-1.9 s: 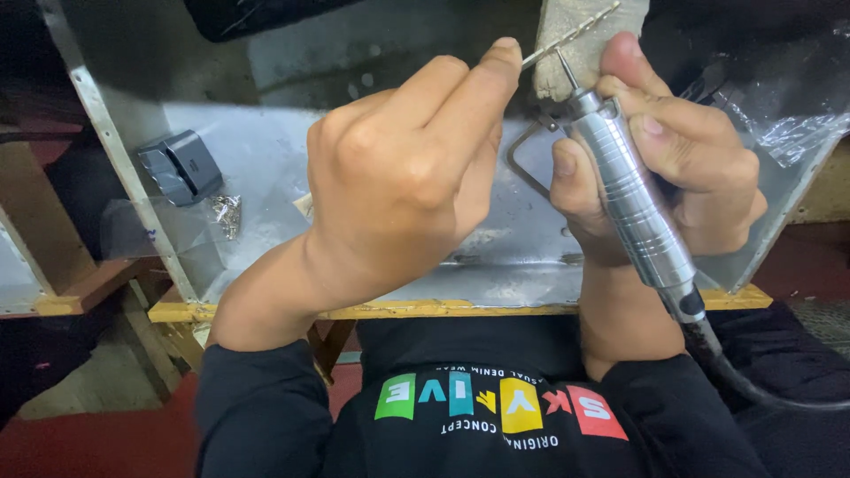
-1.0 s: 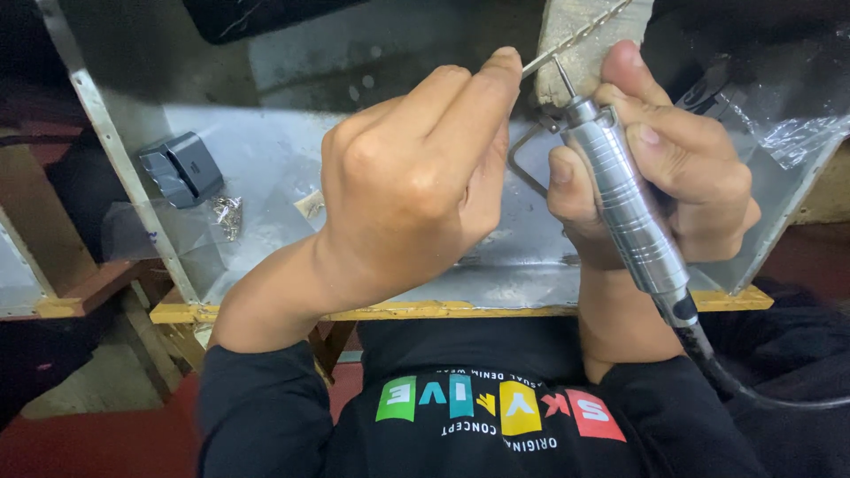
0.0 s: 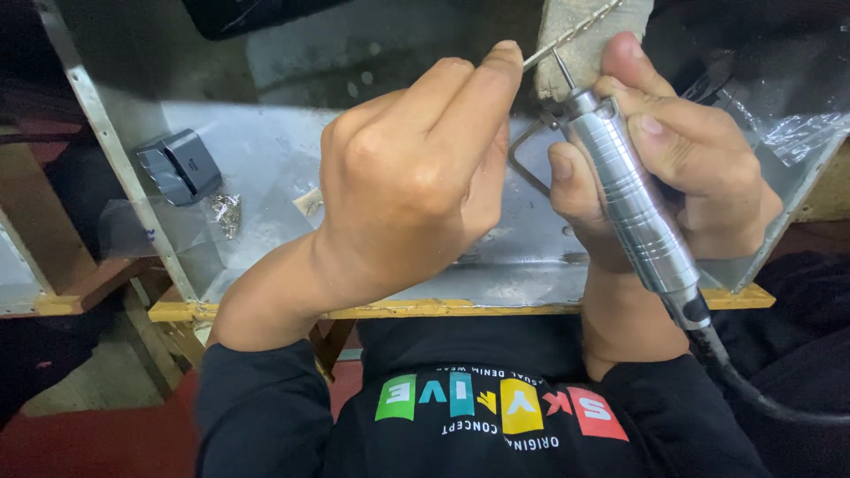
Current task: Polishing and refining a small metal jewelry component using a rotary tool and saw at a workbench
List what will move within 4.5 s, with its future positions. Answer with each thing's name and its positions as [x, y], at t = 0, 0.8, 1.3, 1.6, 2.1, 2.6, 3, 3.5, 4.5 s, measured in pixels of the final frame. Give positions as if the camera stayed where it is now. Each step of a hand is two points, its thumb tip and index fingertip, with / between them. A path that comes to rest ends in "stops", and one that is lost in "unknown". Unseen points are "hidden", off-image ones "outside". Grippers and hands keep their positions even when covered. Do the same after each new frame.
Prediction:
thin silver jewelry strip: [572, 33] [573, 32] [554, 42] [561, 40] stops
left hand: [482, 100]/[510, 49] [480, 85]/[508, 52] [490, 69]/[489, 69] [493, 76]/[497, 78] [494, 72]/[498, 74] [493, 72]/[496, 82] stops
right hand: [553, 154]/[643, 138] [568, 162]/[658, 144] [567, 168]/[654, 146] [552, 163]/[642, 146] [549, 160]/[639, 144] [551, 159]/[642, 144] [550, 155]/[641, 142] stops

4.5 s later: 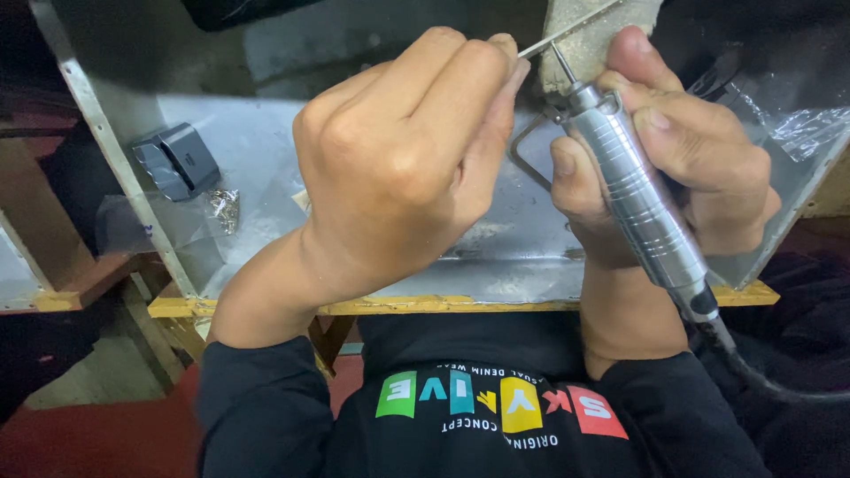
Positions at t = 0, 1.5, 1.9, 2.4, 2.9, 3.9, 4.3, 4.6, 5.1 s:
thin silver jewelry strip: [570, 28] [551, 43] [566, 37] [567, 38] [568, 36] [565, 37] [542, 45] [548, 45] [551, 43]
left hand: [501, 61]/[499, 79] [490, 66]/[488, 87] [471, 80]/[478, 113] [471, 80]/[470, 123] [468, 79]/[469, 124] [473, 71]/[464, 126] [450, 92]/[454, 116] stops
right hand: [557, 144]/[653, 134] [567, 144]/[667, 121] [564, 146]/[666, 133] [565, 142]/[666, 131] [564, 140]/[664, 126] [570, 142]/[669, 122] [571, 143]/[666, 119] [572, 143]/[670, 122] [564, 142]/[662, 129]

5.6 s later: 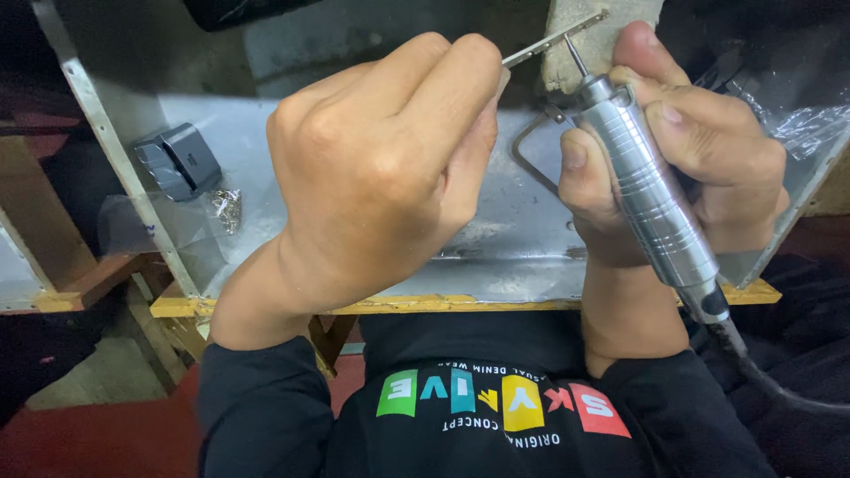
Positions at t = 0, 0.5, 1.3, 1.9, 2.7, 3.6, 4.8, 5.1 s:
thin silver jewelry strip: [555, 39] [555, 39] [539, 44] [541, 43] [544, 44] [531, 45] stops
left hand: [451, 83]/[456, 121] [453, 88]/[454, 120] [435, 81]/[445, 117] [439, 92]/[444, 118] [445, 94]/[449, 115] [444, 90]/[438, 114] [420, 98]/[431, 124] [433, 99]/[433, 118]
right hand: [565, 136]/[667, 120] [569, 135]/[672, 118] [582, 133]/[678, 120] [581, 134]/[678, 122] [579, 129]/[673, 114] [589, 129]/[683, 115] [576, 129]/[674, 119] [582, 134]/[679, 126]

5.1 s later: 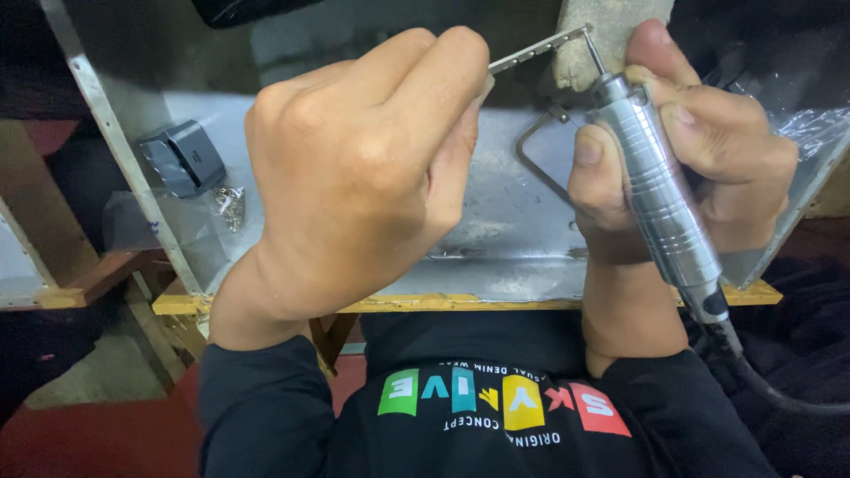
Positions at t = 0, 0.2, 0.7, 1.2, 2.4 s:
right hand: [591, 133]/[687, 126] [597, 131]/[687, 124] [588, 129]/[684, 114] [587, 130]/[684, 113] [583, 130]/[664, 132]

